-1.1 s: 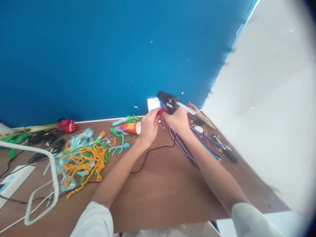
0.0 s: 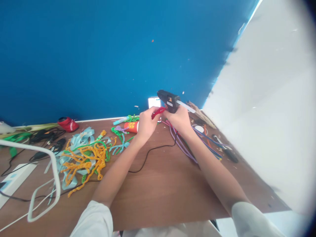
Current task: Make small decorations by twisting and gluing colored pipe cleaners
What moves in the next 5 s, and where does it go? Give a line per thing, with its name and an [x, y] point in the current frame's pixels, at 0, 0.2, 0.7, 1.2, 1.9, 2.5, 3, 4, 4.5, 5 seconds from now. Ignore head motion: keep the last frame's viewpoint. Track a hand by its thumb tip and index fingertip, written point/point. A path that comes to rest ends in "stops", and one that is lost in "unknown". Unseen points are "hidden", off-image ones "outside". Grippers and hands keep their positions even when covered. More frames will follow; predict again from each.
black hot glue gun: [169, 101] [173, 98] [170, 100] [168, 101] [177, 95] [175, 100] [172, 104] stops
looped red pipe cleaner decoration: [159, 111] [160, 110] [162, 111] [163, 111] [156, 105] [154, 104] [152, 104] [155, 106] stops
left hand: [160, 113]/[162, 110] [162, 112]/[163, 113] [162, 113]/[163, 114] [159, 114]/[161, 117] [155, 108]/[159, 112] [155, 109]/[157, 114] [153, 108]/[154, 115] [155, 110]/[154, 116] stops
right hand: [164, 111]/[165, 107] [165, 108]/[167, 107] [167, 112]/[170, 99] [167, 114]/[168, 100] [171, 105]/[170, 103] [168, 107]/[170, 111] [167, 111]/[166, 108] unknown

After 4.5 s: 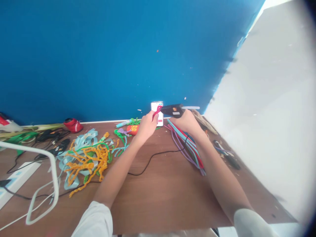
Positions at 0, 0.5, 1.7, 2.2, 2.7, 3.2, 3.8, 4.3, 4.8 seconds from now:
black hot glue gun: [174, 111] [174, 111] hidden [172, 113] [169, 113] [166, 113] [166, 111] [165, 112] [169, 111]
looped red pipe cleaner decoration: [158, 110] [157, 110] [158, 112] [158, 113] [145, 104] [179, 128] [183, 129] [180, 125] [157, 106]
left hand: [158, 114]/[157, 120] [157, 115]/[157, 121] [158, 116]/[157, 123] [158, 116]/[157, 123] [153, 109]/[150, 112] [179, 130]/[169, 131] [180, 131]/[178, 130] [179, 128]/[174, 131] [164, 115]/[157, 113]

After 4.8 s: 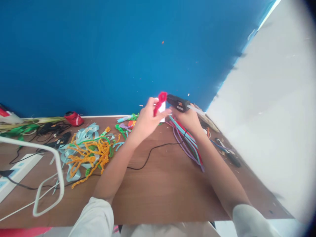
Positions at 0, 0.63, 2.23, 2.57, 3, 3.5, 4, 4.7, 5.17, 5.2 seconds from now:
black hot glue gun: [172, 106] [178, 105] [175, 109] [175, 109] [175, 109] [178, 114] [181, 110] [186, 104] hidden hidden
looped red pipe cleaner decoration: [160, 101] [155, 105] [158, 109] [158, 109] [158, 109] [155, 116] [154, 115] [156, 115] [160, 123] [160, 123]
left hand: [168, 110]/[161, 108] [155, 111]/[154, 115] [158, 115]/[156, 121] [157, 115]/[156, 120] [158, 115]/[156, 120] [154, 121]/[151, 127] [154, 121]/[151, 125] [156, 121]/[156, 124] [159, 127]/[154, 131] [159, 127]/[154, 131]

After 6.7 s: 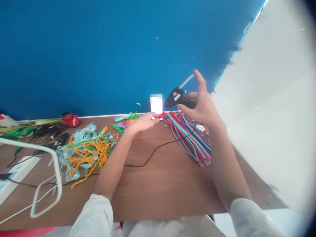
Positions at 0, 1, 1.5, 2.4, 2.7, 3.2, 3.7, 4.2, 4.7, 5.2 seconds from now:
black hot glue gun: [177, 98] [173, 102] [174, 94] [174, 106] [173, 108] [173, 108] [172, 107] [172, 108] [167, 110] [145, 128]
looped red pipe cleaner decoration: [161, 116] [160, 115] [160, 115] [159, 116] [158, 116] [158, 116] [158, 113] [157, 113] [147, 104] [142, 101]
left hand: [162, 119]/[160, 120] [160, 120]/[160, 123] [161, 119]/[160, 123] [159, 120]/[157, 125] [160, 120]/[156, 125] [157, 120]/[154, 125] [158, 117]/[155, 124] [156, 113]/[153, 121] [147, 108]/[145, 116] [143, 105]/[141, 113]
right hand: [181, 106]/[196, 70] [179, 109]/[187, 76] [176, 105]/[189, 76] [170, 115]/[173, 93] [169, 116]/[171, 95] [170, 115]/[170, 97] [169, 114]/[170, 95] [170, 115]/[170, 96] [167, 115]/[174, 94] [145, 130]/[145, 130]

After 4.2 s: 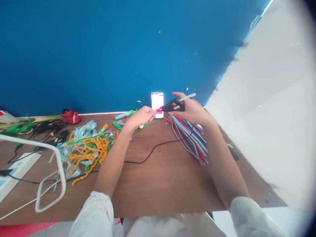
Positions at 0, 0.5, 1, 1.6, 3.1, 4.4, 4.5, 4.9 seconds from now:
black hot glue gun: [174, 105] [170, 108] [147, 125] [147, 130] stops
looped red pipe cleaner decoration: [159, 111] [148, 102] [143, 98] [154, 106] [158, 107] [160, 108] [160, 107] [157, 104]
red pipe cleaner: hidden hidden hidden hidden [189, 114] [186, 89] [182, 90] [165, 106]
red pipe cleaner: hidden hidden hidden hidden [187, 131] [173, 149] stops
left hand: [157, 111]/[154, 119] [149, 105]/[147, 114] [144, 102]/[142, 111] [152, 110]/[150, 118] [155, 112]/[154, 119] [158, 113]/[155, 117] [158, 113]/[155, 117] [157, 110]/[156, 113]
right hand: [171, 113]/[172, 94] [169, 113]/[175, 92] [146, 128]/[145, 128] [172, 115]/[177, 114] [185, 104]/[180, 98] [187, 92]/[184, 98] [184, 93]/[180, 98] [166, 106]/[167, 111]

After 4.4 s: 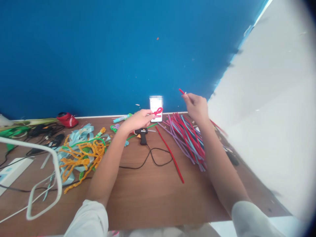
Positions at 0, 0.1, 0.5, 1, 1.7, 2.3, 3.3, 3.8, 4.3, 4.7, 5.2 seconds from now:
looped red pipe cleaner decoration: [158, 111] [158, 111] [155, 107] [158, 107] [158, 107] [158, 108] [163, 111] [169, 123] [164, 113] [160, 107] [164, 107]
red pipe cleaner: [184, 93] [180, 94] [163, 109] [161, 111] [162, 110] [163, 111] [169, 109] [168, 112] [168, 113] [165, 114] [169, 111]
left hand: [156, 116]/[152, 121] [156, 116]/[152, 121] [155, 114]/[154, 116] [158, 108]/[156, 118] [158, 106]/[158, 119] [158, 105]/[159, 120] [160, 110]/[152, 124] [169, 120]/[161, 133] [165, 111]/[162, 121] [160, 104]/[157, 115] [161, 107]/[154, 118]
right hand: [185, 96]/[182, 102] [182, 97]/[178, 102] [164, 110]/[165, 114] [162, 112]/[163, 117] [162, 111]/[165, 116] [163, 112]/[165, 116] [166, 110]/[167, 115] [171, 107]/[170, 112] [170, 110]/[168, 116] [168, 115]/[167, 119] [169, 112]/[170, 116]

